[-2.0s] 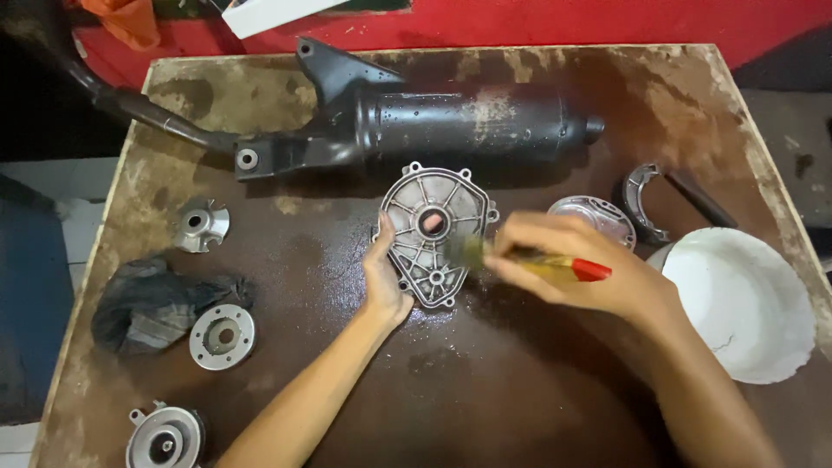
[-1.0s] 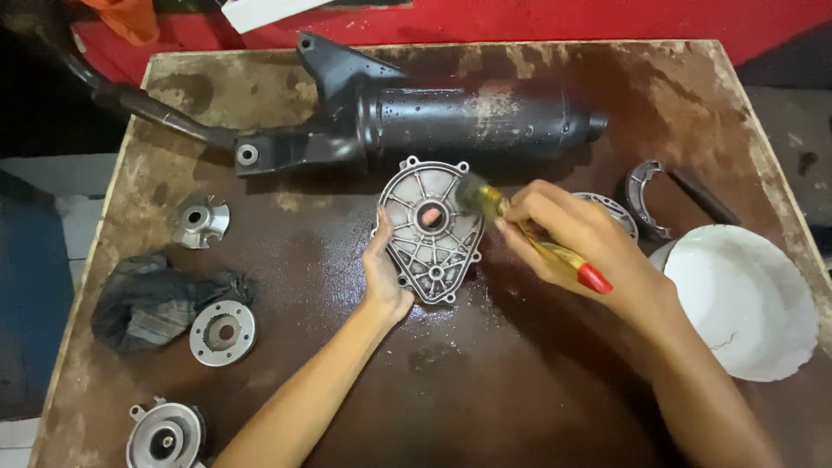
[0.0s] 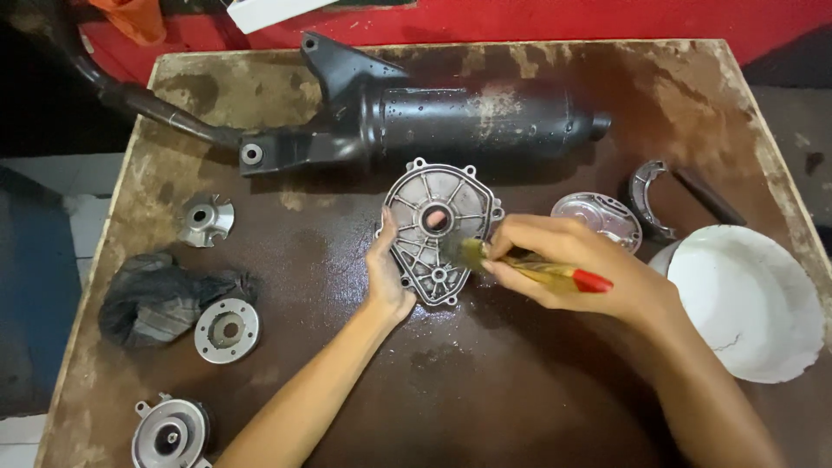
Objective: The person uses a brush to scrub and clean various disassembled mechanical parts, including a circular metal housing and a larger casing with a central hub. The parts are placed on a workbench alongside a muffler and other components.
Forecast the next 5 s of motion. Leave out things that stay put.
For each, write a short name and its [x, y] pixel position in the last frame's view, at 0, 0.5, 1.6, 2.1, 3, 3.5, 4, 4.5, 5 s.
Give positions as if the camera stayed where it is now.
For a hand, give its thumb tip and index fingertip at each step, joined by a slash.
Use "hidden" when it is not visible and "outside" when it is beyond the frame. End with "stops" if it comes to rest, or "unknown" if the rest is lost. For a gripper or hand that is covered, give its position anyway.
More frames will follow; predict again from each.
ribbed silver metal gear casing cover: [438, 231] [434, 229] [433, 226] [438, 227] [445, 228] [458, 233] [406, 220] [420, 223] [436, 227]
yellow paintbrush with red tip: [530, 266] [534, 256] [535, 245] [526, 272] [514, 263] [504, 269] [764, 247] outside [545, 266]
left hand: [386, 213]/[405, 202] [385, 214]/[397, 202] [382, 208]/[397, 199] [384, 207]/[416, 197] [393, 210]/[413, 198] [408, 217]/[424, 219] [358, 203]/[383, 194] [371, 205]/[399, 190] [382, 208]/[415, 199]
right hand: [492, 264]/[501, 252] [499, 253]/[507, 241] [496, 251]/[506, 241] [494, 277]/[500, 263] [479, 269]/[485, 253] [473, 273]/[477, 257] [707, 241]/[719, 235] [782, 252]/[780, 249] [505, 256]/[513, 242]

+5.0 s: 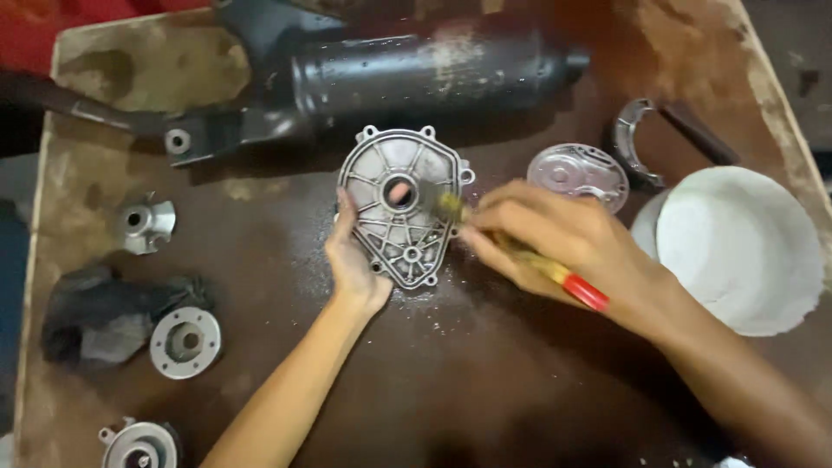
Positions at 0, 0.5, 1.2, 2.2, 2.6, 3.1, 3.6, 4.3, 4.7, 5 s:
yellow paintbrush with red tip: [515, 250] [505, 266] [515, 235] [506, 275] [515, 261] [503, 263] [510, 280] [513, 265] [513, 262] [508, 276]
right hand: [470, 241]/[477, 225] [461, 274]/[466, 263] [476, 211]/[488, 201] [465, 276]/[466, 262] [468, 250]/[472, 235] [464, 269]/[467, 254] [470, 285]/[473, 272] [470, 255]/[477, 247] [470, 259]/[481, 247] [469, 269]/[478, 258]

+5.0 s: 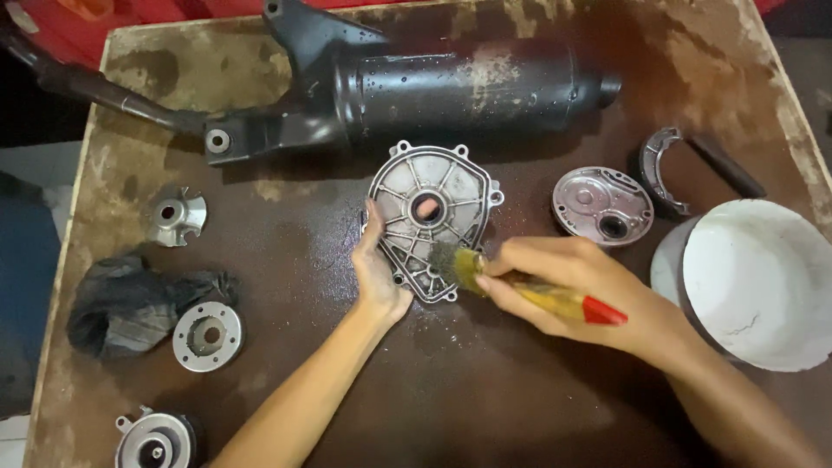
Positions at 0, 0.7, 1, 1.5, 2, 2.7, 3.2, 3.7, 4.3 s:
yellow paintbrush with red tip: [528, 290] [531, 279] [534, 277] [523, 296] [529, 270] [532, 294] [532, 273] [535, 273] [528, 266]
left hand: [367, 206]/[399, 190] [365, 203]/[399, 186] [363, 201]/[400, 185] [366, 203]/[400, 188] [365, 204]/[399, 188] [371, 210]/[389, 192] [370, 208]/[382, 193] [376, 209]/[382, 192] [368, 202]/[404, 189]
right hand: [489, 282]/[499, 271] [490, 275]/[500, 270] [494, 271]/[497, 260] [484, 300]/[488, 289] [494, 262]/[506, 254] [489, 301]/[499, 285] [492, 262]/[505, 249] [492, 267]/[501, 254] [495, 261]/[494, 240]

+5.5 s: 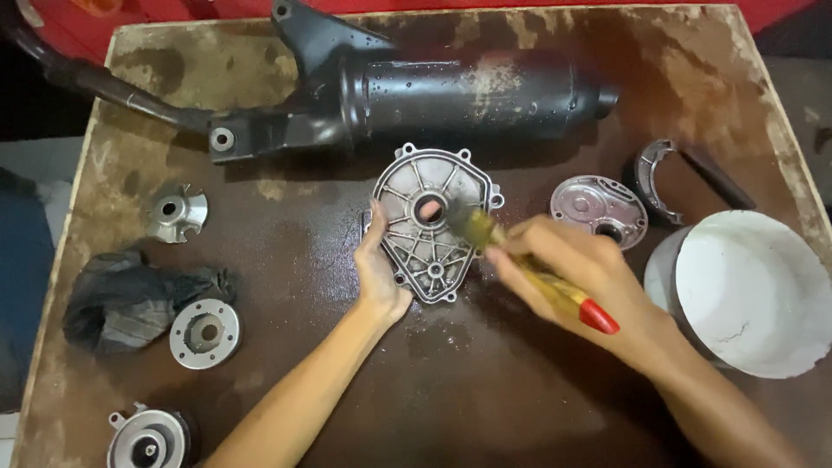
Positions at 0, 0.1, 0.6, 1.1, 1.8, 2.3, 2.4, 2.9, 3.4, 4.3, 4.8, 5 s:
ribbed silver metal gear casing cover: [430, 222] [434, 224] [434, 225] [457, 230] [467, 239] [457, 228] [453, 226] [451, 224] [431, 216] [421, 213] [431, 220] [428, 220]
yellow paintbrush with red tip: [533, 272] [525, 291] [512, 289] [515, 262] [519, 265] [522, 272] [509, 284] [513, 285] [513, 304] [533, 277] [541, 274] [526, 281]
left hand: [373, 206]/[395, 197] [376, 208]/[398, 199] [377, 207]/[407, 197] [395, 209]/[426, 202] [408, 215]/[445, 209] [392, 209]/[439, 205] [388, 208]/[433, 203] [394, 214]/[405, 202] [369, 207]/[418, 197] [353, 204]/[399, 186] [368, 215]/[389, 201] [365, 219]/[376, 209]
right hand: [494, 262]/[508, 255] [486, 295]/[497, 282] [473, 295]/[484, 281] [480, 256]/[495, 243] [487, 270]/[498, 258] [485, 267]/[497, 254] [479, 290]/[481, 275] [479, 283]/[487, 269] [481, 312]/[483, 297] [497, 267]/[506, 257] [501, 268]/[511, 255] [491, 278]/[497, 262]

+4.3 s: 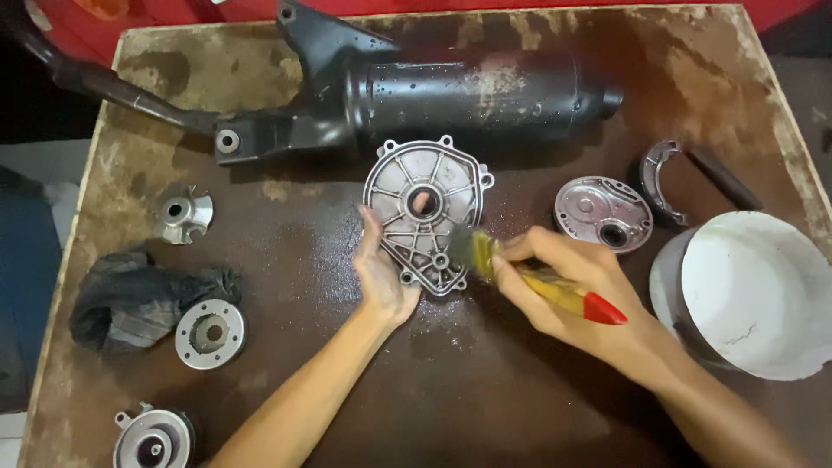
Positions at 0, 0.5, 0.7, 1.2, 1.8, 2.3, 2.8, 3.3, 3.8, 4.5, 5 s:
yellow paintbrush with red tip: [536, 279] [543, 276] [528, 283] [526, 263] [528, 261] [543, 271] [521, 284] [542, 257] [537, 282] [543, 263] [538, 292]
left hand: [355, 206]/[401, 188] [370, 217]/[392, 203] [368, 221]/[378, 211] [366, 211]/[406, 194] [369, 215]/[386, 203] [369, 213]/[390, 204] [365, 211]/[402, 199] [363, 214]/[386, 203] [361, 213]/[385, 202] [374, 219]/[382, 203] [363, 213]/[391, 199]
right hand: [499, 269]/[508, 259] [503, 270]/[514, 257] [493, 280]/[499, 263] [501, 255]/[510, 242] [500, 250]/[514, 240] [506, 271]/[513, 253] [493, 287]/[497, 264] [510, 246]/[525, 232] [499, 283]/[509, 266] [513, 256]/[522, 239] [501, 298]/[503, 276]

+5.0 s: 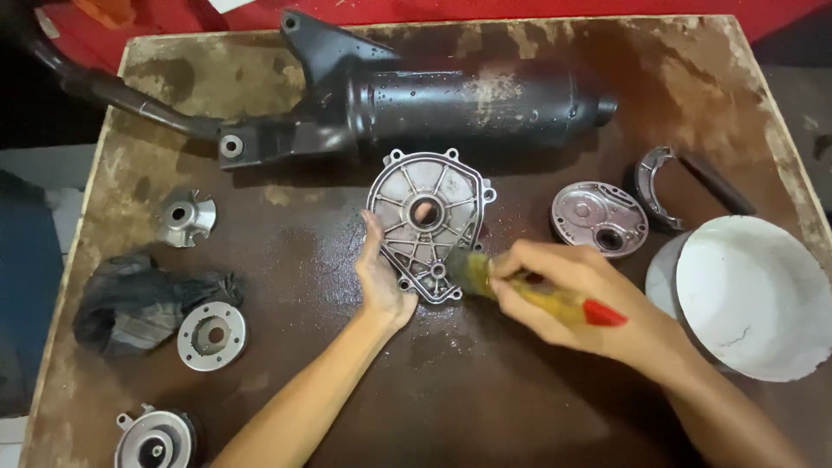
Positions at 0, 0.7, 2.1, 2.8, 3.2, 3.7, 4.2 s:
ribbed silver metal gear casing cover: [426, 225] [429, 225] [433, 229] [425, 223] [434, 228] [446, 249] [448, 247]
yellow paintbrush with red tip: [536, 292] [544, 262] [532, 282] [540, 298] [527, 273] [515, 296] [507, 299]
left hand: [363, 216]/[390, 203] [371, 222]/[375, 215] [378, 221]/[382, 210] [395, 206]/[399, 173] [373, 202]/[455, 199] [398, 212]/[462, 214] [394, 216]/[458, 212]
right hand: [500, 299]/[501, 278] [509, 252]/[527, 233] [495, 278]/[506, 262] [492, 284]/[504, 271] [498, 263]/[506, 250] [476, 299]/[481, 283] [467, 295]/[478, 286]

